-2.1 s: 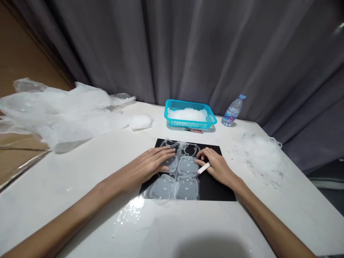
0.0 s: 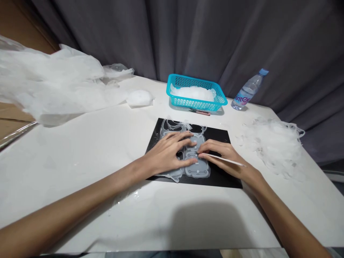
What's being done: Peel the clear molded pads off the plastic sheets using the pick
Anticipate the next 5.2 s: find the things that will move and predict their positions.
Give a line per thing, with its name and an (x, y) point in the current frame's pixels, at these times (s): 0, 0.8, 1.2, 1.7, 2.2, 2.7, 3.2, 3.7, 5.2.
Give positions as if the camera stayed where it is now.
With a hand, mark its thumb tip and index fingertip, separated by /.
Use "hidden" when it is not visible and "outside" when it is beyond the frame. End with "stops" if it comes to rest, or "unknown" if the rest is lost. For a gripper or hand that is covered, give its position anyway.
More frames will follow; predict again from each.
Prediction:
white flat pick: (222, 159) (221, 160) (227, 158) (223, 161) (228, 164) (220, 170) (229, 135) (237, 158) (213, 156)
clear molded plastic sheet: (184, 153) (184, 153) (184, 153) (184, 153) (184, 153) (184, 153) (184, 154) (183, 165) (183, 165)
clear molded pad: (197, 142) (197, 142) (197, 142) (197, 142) (197, 142) (197, 142) (205, 125) (189, 149) (188, 149)
left hand: (197, 162)/(195, 145) (197, 162)/(195, 144) (197, 163)/(196, 145) (197, 162)/(196, 143) (197, 162)/(196, 144) (197, 162)/(196, 143) (197, 161)/(193, 127) (192, 138)/(191, 145) (194, 142)/(194, 144)
right hand: (202, 156)/(199, 158) (201, 156)/(197, 158) (207, 156)/(203, 157) (203, 157)/(199, 157) (207, 158)/(203, 159) (201, 157)/(195, 156) (218, 121)/(213, 123) (208, 147)/(197, 142) (200, 148)/(201, 153)

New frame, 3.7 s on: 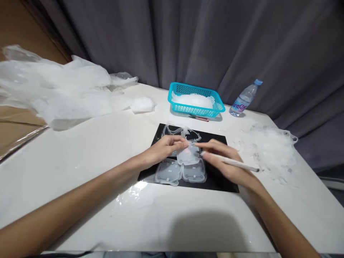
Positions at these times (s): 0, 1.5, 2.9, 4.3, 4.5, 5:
white flat pick: (232, 162) (212, 160) (216, 161) (214, 170) (213, 170) (216, 174)
clear molded pad: (188, 153) (187, 153) (188, 159) (189, 162) (188, 161) (190, 159)
left hand: (191, 143)/(191, 149) (193, 147)/(193, 149) (189, 150)/(190, 155) (194, 159)/(185, 163) (193, 160)/(186, 162) (189, 157)/(190, 155)
right hand: (206, 152)/(196, 147) (199, 152)/(200, 158) (202, 149)/(200, 148) (197, 155)/(194, 155) (198, 154)/(196, 156) (200, 154)/(201, 141)

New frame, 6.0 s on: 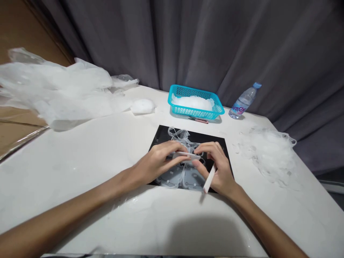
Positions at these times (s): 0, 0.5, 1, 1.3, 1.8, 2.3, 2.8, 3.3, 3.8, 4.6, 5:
white flat pick: (210, 178) (211, 175) (212, 172) (220, 129) (216, 121) (203, 160) (200, 163) (198, 168) (203, 164) (204, 168) (202, 170)
clear molded pad: (189, 156) (185, 156) (186, 157) (198, 126) hidden hidden hidden hidden hidden hidden hidden
left hand: (186, 158)/(188, 156) (186, 159)/(187, 156) (187, 159)/(183, 159) (180, 163)/(181, 149) (181, 158)/(176, 148) (170, 173)/(176, 160) (170, 180)/(177, 160) (168, 174)/(176, 162) (167, 170)/(176, 160) stops
right hand: (195, 160)/(195, 157) (196, 157)/(195, 155) (195, 157)/(194, 157) (208, 120)/(208, 123) (211, 106)/(200, 118) (183, 159)/(183, 159) (182, 162)/(179, 162) (183, 163)/(178, 164) (186, 163)/(181, 163) stops

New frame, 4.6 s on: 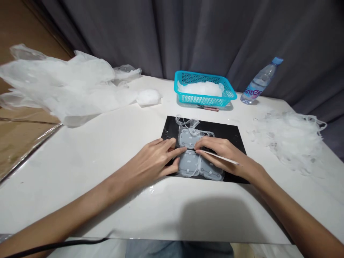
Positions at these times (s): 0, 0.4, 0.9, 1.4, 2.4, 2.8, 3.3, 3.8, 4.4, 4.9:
white flat pick: (218, 156) (216, 158) (218, 154) (218, 173) (208, 167) (240, 130) (226, 155) (210, 154) (207, 152) (202, 153)
clear molded plastic sheet: (199, 156) (199, 156) (199, 156) (199, 156) (185, 154) (185, 148) (194, 150) stops
clear molded pad: (189, 139) (189, 139) (189, 139) (189, 139) (183, 137) (200, 126) (177, 141) (179, 143) (183, 151) (183, 157)
left hand: (179, 159)/(186, 151) (179, 158)/(187, 151) (180, 157)/(187, 150) (182, 158)/(184, 154) (184, 142)/(182, 147) (176, 140)/(173, 143) (184, 139)/(183, 143) (184, 140)/(186, 137) (191, 149)/(190, 151) (187, 147)/(188, 155)
right hand: (200, 153)/(195, 154) (197, 154)/(193, 153) (199, 153)/(195, 152) (196, 155)/(189, 152) (192, 144)/(185, 139) (217, 119)/(213, 126) (196, 146)/(184, 148) (190, 146)/(187, 141) (198, 143)/(191, 139) (185, 144)/(185, 147)

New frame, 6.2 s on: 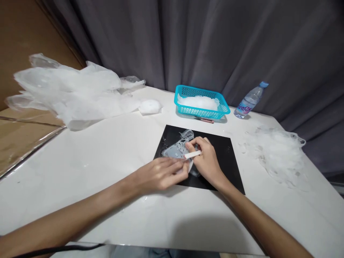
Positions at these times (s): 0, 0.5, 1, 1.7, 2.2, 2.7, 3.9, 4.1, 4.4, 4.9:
white flat pick: (193, 154) (211, 156) (209, 163) (211, 171) (207, 165) (205, 167) (210, 164) (205, 166) (206, 157) (215, 97)
clear molded plastic sheet: (182, 150) (182, 150) (182, 150) (182, 150) (182, 150) (182, 150) (182, 150) (182, 150) (185, 158) (181, 155)
clear molded pad: (184, 165) (180, 154) (181, 153) (185, 151) (181, 156) (179, 149) (179, 146) (179, 147) (185, 143) hidden
left hand: (183, 174)/(189, 179) (183, 145)/(184, 149) (182, 145)/(187, 148) (179, 146)/(187, 150) (183, 152)/(187, 149) (178, 141)/(186, 140) (176, 140)/(182, 136) (177, 141)/(184, 138) (180, 158)/(186, 146) (182, 165)/(181, 147)
right hand: (189, 142)/(191, 150) (199, 140)/(198, 140) (193, 150)/(192, 151) (194, 153)/(192, 152) (194, 149)/(192, 151) (194, 150)/(190, 143) (198, 146)/(191, 139) (192, 151)/(189, 140) (195, 146)/(192, 140) (214, 90)/(214, 95)

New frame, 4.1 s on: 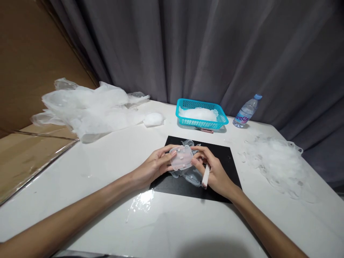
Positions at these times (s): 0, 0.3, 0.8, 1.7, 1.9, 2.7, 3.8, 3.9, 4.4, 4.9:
white flat pick: (206, 176) (207, 167) (214, 110) (228, 186) (224, 187) (222, 194) (227, 193) (227, 194) (222, 211) (216, 201)
clear molded plastic sheet: (189, 172) (187, 168) (183, 164) (187, 162) (187, 162) (187, 162) (187, 162) (187, 162) (187, 162) (187, 159)
clear molded pad: (181, 158) (187, 154) hidden hidden hidden hidden hidden hidden hidden hidden
left hand: (179, 151)/(186, 149) (182, 168)/(188, 156) (184, 175)/(183, 157) (189, 201)/(196, 182) (191, 199)/(200, 182) (192, 198)/(198, 184) (192, 197)/(200, 186) (192, 197)/(200, 185) (192, 197)/(198, 188) (194, 173)/(192, 184)
right hand: (193, 161)/(191, 151) (197, 156)/(193, 151) (213, 103)/(213, 108) (205, 179)/(203, 181) (202, 182)/(201, 183) (200, 185)/(197, 185) (205, 185)/(202, 186) (204, 185)/(201, 186) (202, 187)/(194, 182) (201, 179)/(195, 170)

